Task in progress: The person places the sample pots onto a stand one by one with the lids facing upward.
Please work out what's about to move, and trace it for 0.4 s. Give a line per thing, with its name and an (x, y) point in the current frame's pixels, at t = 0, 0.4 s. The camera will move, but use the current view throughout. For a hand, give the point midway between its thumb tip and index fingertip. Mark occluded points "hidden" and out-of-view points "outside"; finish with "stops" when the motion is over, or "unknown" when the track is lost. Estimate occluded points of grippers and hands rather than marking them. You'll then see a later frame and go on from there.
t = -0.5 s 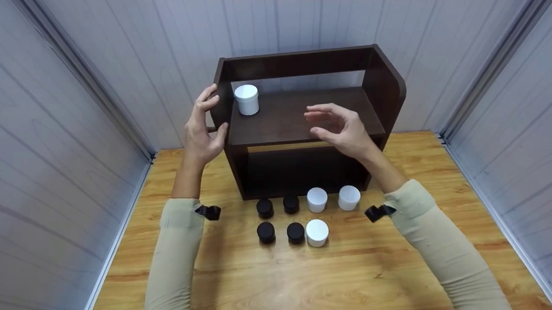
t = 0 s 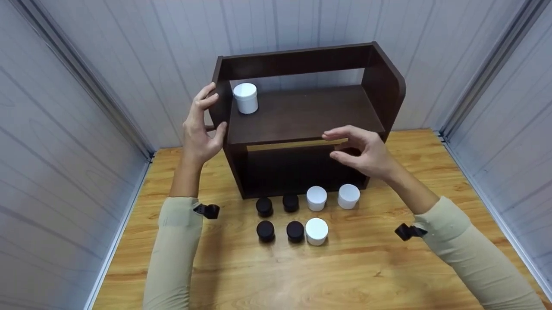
right hand: (327, 144) (338, 161)

